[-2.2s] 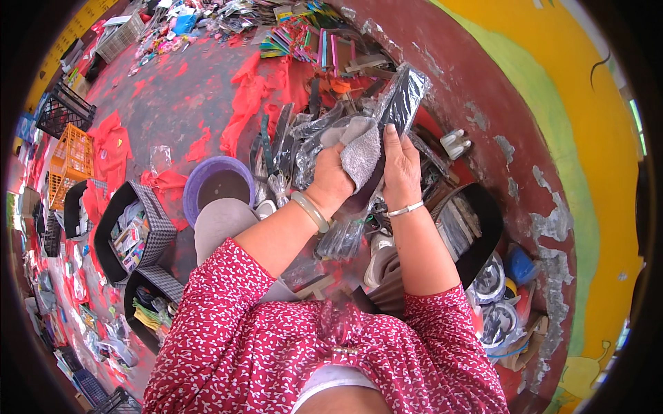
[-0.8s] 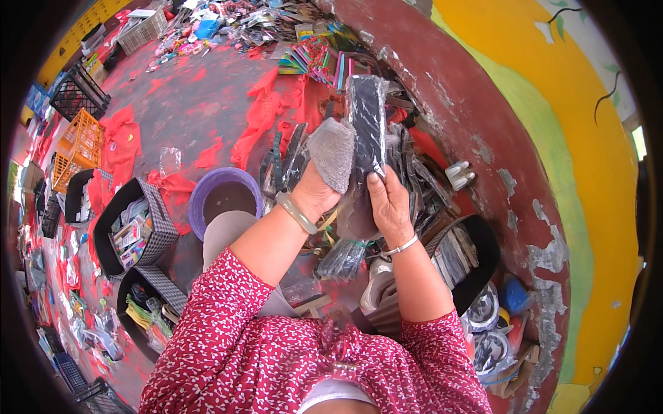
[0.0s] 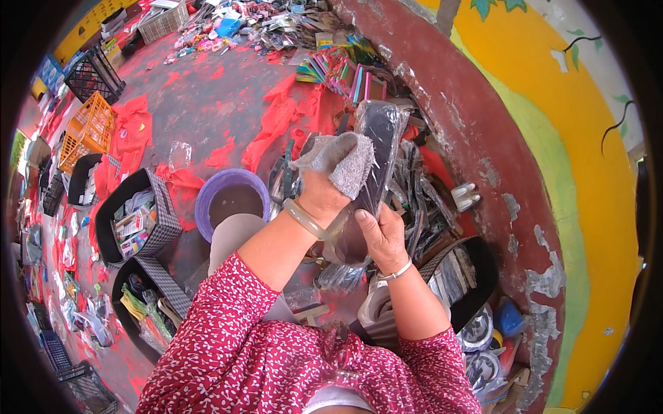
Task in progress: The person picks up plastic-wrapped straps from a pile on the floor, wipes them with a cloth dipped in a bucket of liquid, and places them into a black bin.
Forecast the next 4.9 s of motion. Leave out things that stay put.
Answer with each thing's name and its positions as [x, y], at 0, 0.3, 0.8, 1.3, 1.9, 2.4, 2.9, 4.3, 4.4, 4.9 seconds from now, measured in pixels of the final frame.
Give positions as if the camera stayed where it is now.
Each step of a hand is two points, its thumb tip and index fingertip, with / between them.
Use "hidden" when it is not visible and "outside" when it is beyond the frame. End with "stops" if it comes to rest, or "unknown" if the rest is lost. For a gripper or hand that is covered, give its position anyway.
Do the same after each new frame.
grey cloth: [344, 160] [304, 130] [321, 134] [250, 115] [353, 147] [337, 142] [300, 126] [368, 162] stops
plastic-wrapped black belt with round buckle: [373, 174] [359, 180] [356, 187] [400, 184] [370, 204] [361, 199] [379, 197] [372, 209] stops
left hand: [327, 141]/[346, 136] [290, 112]/[308, 113] [328, 118]/[343, 112] [243, 94]/[260, 97] [368, 156]/[370, 130] [343, 139]/[341, 126] [283, 104]/[294, 96] [363, 155]/[372, 143] stops
right hand: [359, 211]/[357, 199] [357, 214]/[353, 204] [357, 213]/[352, 210] [402, 215]/[391, 210] [365, 218]/[364, 215] [361, 220]/[369, 213] [391, 226]/[394, 220] [382, 188]/[391, 175] [381, 189]/[387, 176] [381, 191]/[377, 182]

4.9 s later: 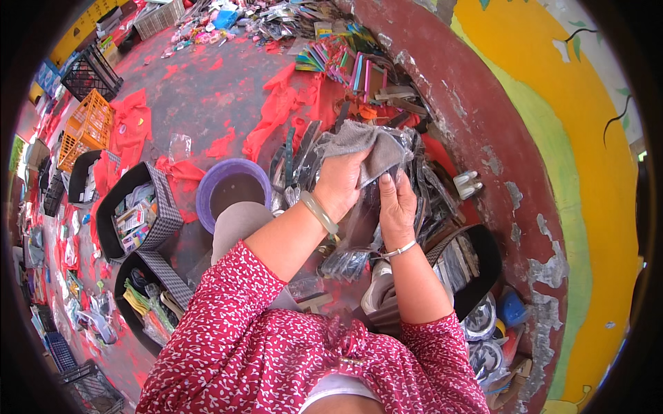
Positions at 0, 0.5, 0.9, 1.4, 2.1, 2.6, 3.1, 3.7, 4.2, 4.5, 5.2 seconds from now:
grey cloth: [368, 147] [328, 115] [374, 138] [354, 142] [350, 131] [376, 168] [386, 172] [368, 173] [397, 200] [394, 185] [394, 204]
plastic-wrapped black belt with round buckle: [373, 195] [405, 178] [376, 191] [368, 187] [404, 181] [392, 183] [395, 195] [405, 200] [415, 176] [423, 174] [438, 185]
left hand: [366, 138]/[373, 131] [310, 96]/[334, 93] [381, 144]/[386, 125] [353, 124]/[366, 132] [339, 107]/[358, 111] [398, 169]/[400, 162] [395, 164]/[406, 159] [362, 134]/[378, 143] [415, 193]/[414, 176] [414, 183]/[414, 169] [389, 189]/[403, 193]
right hand: [383, 175]/[379, 167] [423, 169]/[416, 163] [382, 181]/[376, 171] [366, 182]/[365, 174] [422, 166]/[412, 161] [403, 171]/[399, 159] [419, 168]/[411, 160] [440, 163]/[428, 160] [432, 163]/[424, 153] [435, 164]/[432, 156] [464, 160]/[458, 154]

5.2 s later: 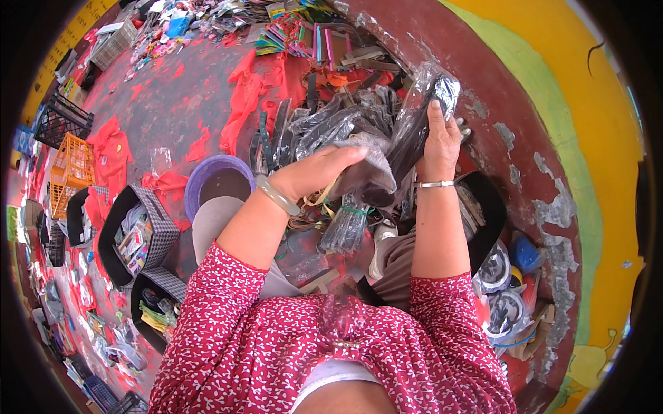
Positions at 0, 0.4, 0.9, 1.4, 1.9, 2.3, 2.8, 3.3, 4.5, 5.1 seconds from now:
grey cloth: [367, 164] [331, 139] [369, 165] [336, 137] [314, 134] [348, 151] [335, 142] [329, 133] [332, 143] [352, 156]
plastic-wrapped black belt with round buckle: [412, 135] [417, 144] [407, 121] [379, 129] [424, 129] [411, 108] [400, 124] [417, 112] [520, 177] [422, 247]
left hand: [356, 149]/[375, 150] [332, 132]/[361, 114] [374, 157]/[387, 149] [335, 128]/[350, 119] [315, 117]/[330, 115] [360, 143]/[361, 131] [352, 137]/[353, 125] [335, 121]/[345, 114] [312, 113]/[333, 108] [343, 131]/[353, 130]
right hand: [435, 102]/[427, 98] [449, 104]/[434, 107] [423, 104]/[412, 99] [386, 116]/[378, 113] [440, 110]/[427, 109] [418, 107]/[409, 101] [403, 118]/[395, 108] [428, 109]/[414, 97] [505, 191]/[506, 185] [433, 262]/[432, 261]

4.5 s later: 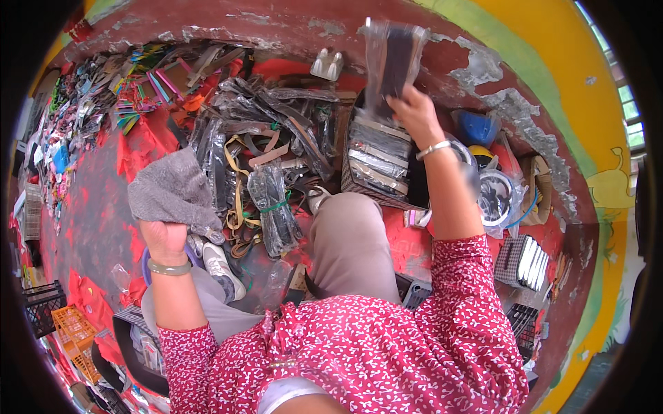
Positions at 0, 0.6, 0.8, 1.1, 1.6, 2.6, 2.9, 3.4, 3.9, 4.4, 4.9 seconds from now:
grey cloth: [174, 193] [210, 180] [214, 182] [213, 187] [179, 196] [101, 223] [82, 264] [85, 283] [96, 273] [103, 256] [98, 242]
plastic-wrapped black belt with round buckle: [392, 67] [369, 189] [365, 190] [365, 189] [364, 193] hidden hidden hidden hidden hidden hidden
plastic-wrapped black belt: hidden hidden hidden hidden hidden [217, 177] [217, 177] [217, 177] [217, 177] [220, 180] [130, 208]
left hand: [141, 187]/[155, 166] [184, 169]/[196, 158] [188, 168]/[201, 158] [188, 173]/[201, 163] unknown
right hand: [383, 93]/[382, 86] [390, 196]/[388, 195] [384, 197]/[381, 192] [385, 191]/[384, 191] [377, 193]/[378, 193] unknown

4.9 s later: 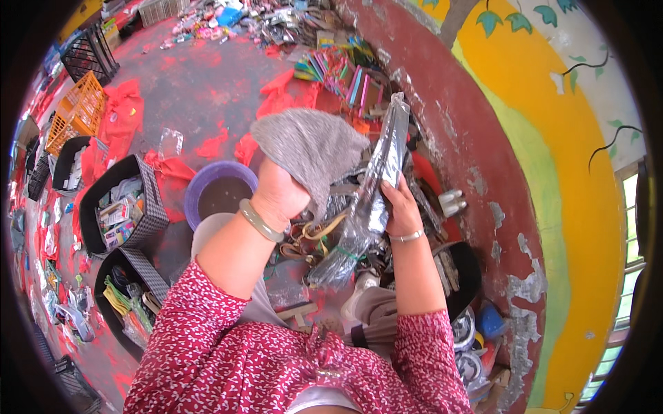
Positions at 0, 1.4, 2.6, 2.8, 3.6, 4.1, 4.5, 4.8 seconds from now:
grey cloth: [309, 147] [351, 142] [359, 159] [361, 164] [345, 137] [360, 169] [322, 128] [305, 120]
plastic-wrapped black belt: [377, 181] [359, 179] [364, 190] [371, 191] [358, 196] [369, 158] [350, 180] [342, 181]
left hand: [286, 122]/[329, 121] [366, 138]/[367, 130] [377, 163]/[377, 155] [384, 168]/[384, 158] [357, 137]/[359, 135] [380, 175]/[382, 168] [336, 113]/[337, 120] [327, 110]/[327, 118]
right hand: [384, 185]/[380, 167] [354, 219]/[361, 212] [361, 215]/[361, 212] [367, 213]/[364, 212] [353, 224]/[358, 218] [370, 212]/[379, 206] [362, 221]/[371, 205] [361, 227]/[364, 210]

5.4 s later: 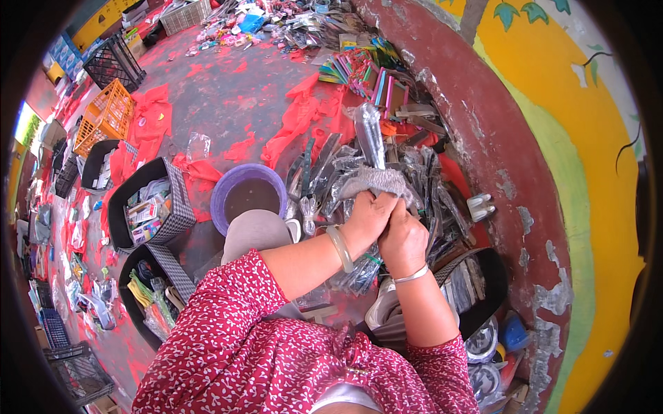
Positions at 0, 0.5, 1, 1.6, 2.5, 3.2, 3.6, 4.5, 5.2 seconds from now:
grey cloth: [373, 184] [383, 179] [382, 190] [357, 184] [369, 166] [379, 171] [385, 191] [407, 240] [403, 242]
plastic-wrapped black belt: [373, 155] [420, 174] [429, 173] [402, 172] [395, 168] [395, 165] [404, 196] [439, 222] [438, 213]
left hand: [394, 190]/[399, 195] [399, 208]/[415, 185] [362, 172]/[393, 172] [393, 159]/[404, 156] [383, 159]/[390, 153] [394, 172]/[402, 170] [409, 189]/[416, 191] [413, 258]/[418, 259] [413, 218]/[425, 224]
right hand: [386, 216]/[395, 203] [425, 193]/[413, 185] [435, 191]/[423, 185] [407, 201]/[410, 178] [396, 202]/[401, 190] [386, 204]/[392, 194] [459, 180]/[443, 178] [471, 183]/[461, 184] [476, 185]/[452, 170]

